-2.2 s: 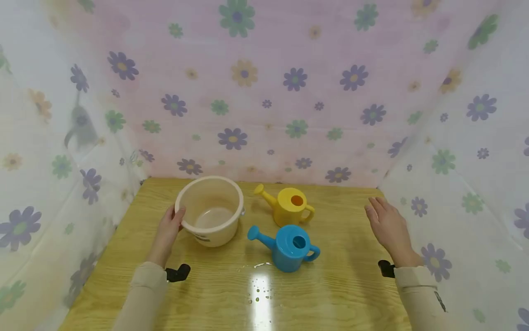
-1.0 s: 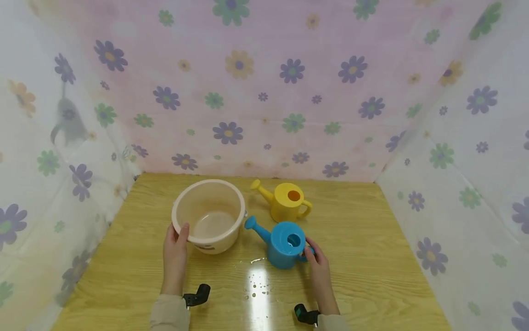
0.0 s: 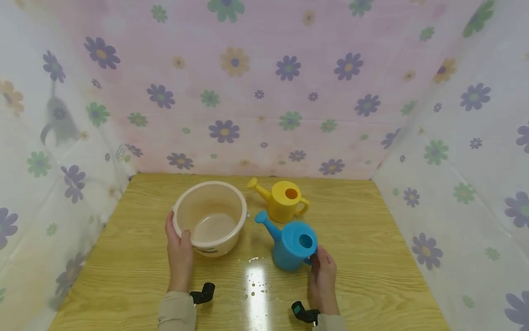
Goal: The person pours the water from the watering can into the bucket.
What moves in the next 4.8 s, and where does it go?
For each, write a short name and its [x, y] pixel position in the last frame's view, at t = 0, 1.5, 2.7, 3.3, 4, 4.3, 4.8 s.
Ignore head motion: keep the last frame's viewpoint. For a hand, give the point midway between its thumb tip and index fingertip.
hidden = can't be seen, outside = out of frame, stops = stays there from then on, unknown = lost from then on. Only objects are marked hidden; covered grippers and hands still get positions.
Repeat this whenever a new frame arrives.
blue watering can: [293, 246] [279, 232] [281, 222] [280, 219] stops
right hand: [322, 250] [307, 239] [307, 223] [305, 218] [306, 215] stops

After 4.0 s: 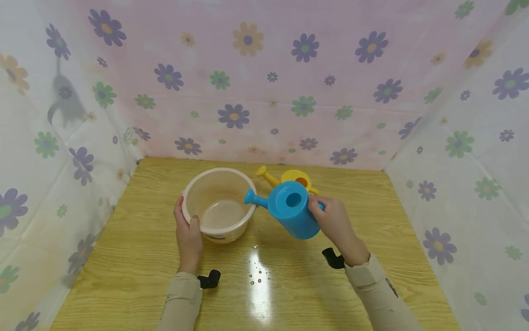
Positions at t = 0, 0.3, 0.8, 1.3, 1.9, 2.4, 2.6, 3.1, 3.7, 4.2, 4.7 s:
blue watering can: [293, 210] [293, 208] [293, 208] [292, 208] [292, 216] [289, 218] stops
right hand: [319, 208] [317, 207] [316, 206] [315, 205] [316, 208] [308, 218] stops

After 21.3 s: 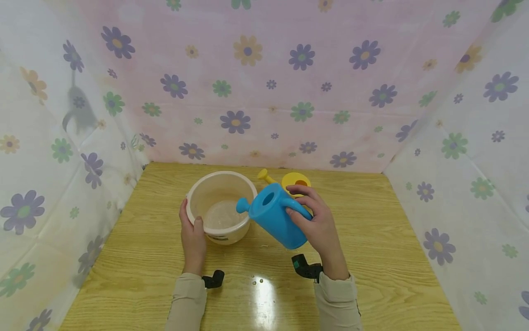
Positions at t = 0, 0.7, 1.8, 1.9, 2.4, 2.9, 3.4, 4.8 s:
blue watering can: [279, 215] [274, 215] [263, 214] [262, 214] [260, 211] [254, 208] [251, 206] [240, 205]
right hand: [292, 209] [288, 210] [278, 209] [276, 209] [274, 201] [268, 196] [264, 191] [255, 192]

